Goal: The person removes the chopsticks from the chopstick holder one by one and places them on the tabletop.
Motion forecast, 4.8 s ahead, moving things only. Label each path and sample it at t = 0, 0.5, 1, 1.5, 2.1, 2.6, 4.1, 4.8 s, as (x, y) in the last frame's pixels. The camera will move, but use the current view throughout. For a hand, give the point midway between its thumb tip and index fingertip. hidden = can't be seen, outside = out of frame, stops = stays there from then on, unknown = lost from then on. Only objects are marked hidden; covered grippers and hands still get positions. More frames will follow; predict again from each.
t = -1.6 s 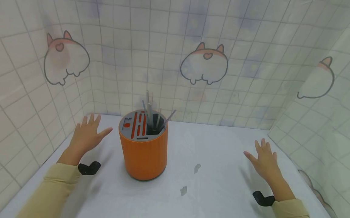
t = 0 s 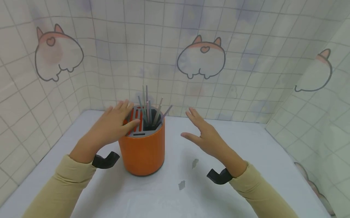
purple chopstick: (164, 116) (164, 116) (163, 114) (178, 101) (197, 112) (184, 145) (176, 171) (177, 170)
right hand: (184, 122) (168, 117) (163, 113) (180, 99) (202, 99) (186, 127) (177, 152) (177, 153)

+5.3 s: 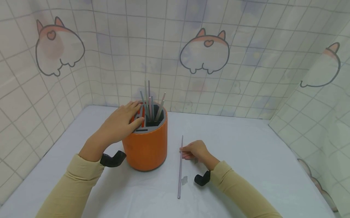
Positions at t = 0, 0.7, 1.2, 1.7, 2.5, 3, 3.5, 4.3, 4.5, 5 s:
green chopstick: (159, 111) (159, 111) (159, 111) (159, 111) (158, 111) (173, 96) (199, 91) (196, 154) (193, 161) (189, 166)
right hand: (181, 149) (179, 129) (170, 114) (161, 111) (158, 108) (178, 85) (208, 75) (195, 129) (193, 135) (189, 140)

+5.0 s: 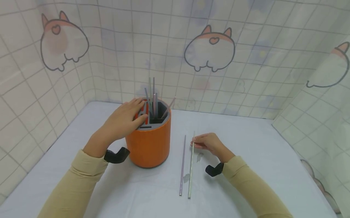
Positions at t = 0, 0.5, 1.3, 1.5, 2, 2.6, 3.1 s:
pink chopstick: (168, 108) (168, 108) (168, 108) (168, 108) (167, 110) (177, 101) hidden
right hand: (192, 139) (191, 141) (182, 112) (176, 108) (168, 107) (183, 94) unknown

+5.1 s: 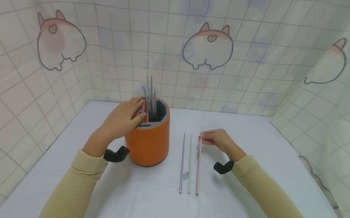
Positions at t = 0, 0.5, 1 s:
right hand: (200, 134) (197, 137) (196, 122)

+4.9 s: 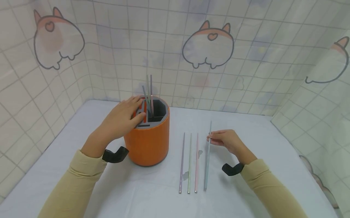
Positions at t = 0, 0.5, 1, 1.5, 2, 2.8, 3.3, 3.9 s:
blue chopstick: (208, 155) (204, 161) stops
pink chopstick: (153, 106) (153, 106) (153, 106) (153, 106) (153, 106) (161, 97) (192, 78) (210, 112)
right hand: (208, 134) (204, 140) (203, 143) (186, 114) (162, 104) (161, 91) (201, 67) (213, 90)

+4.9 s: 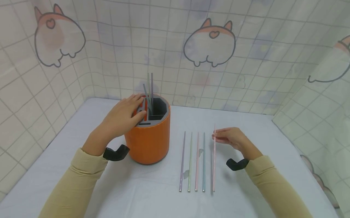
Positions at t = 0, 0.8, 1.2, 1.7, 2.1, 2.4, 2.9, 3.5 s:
purple chopstick: (152, 91) (152, 91) (152, 91) (152, 91) (152, 91) (152, 92) (156, 86) (178, 69)
right hand: (212, 132) (210, 139) (205, 123) (179, 93) (157, 88) (151, 88) (156, 76) (182, 53)

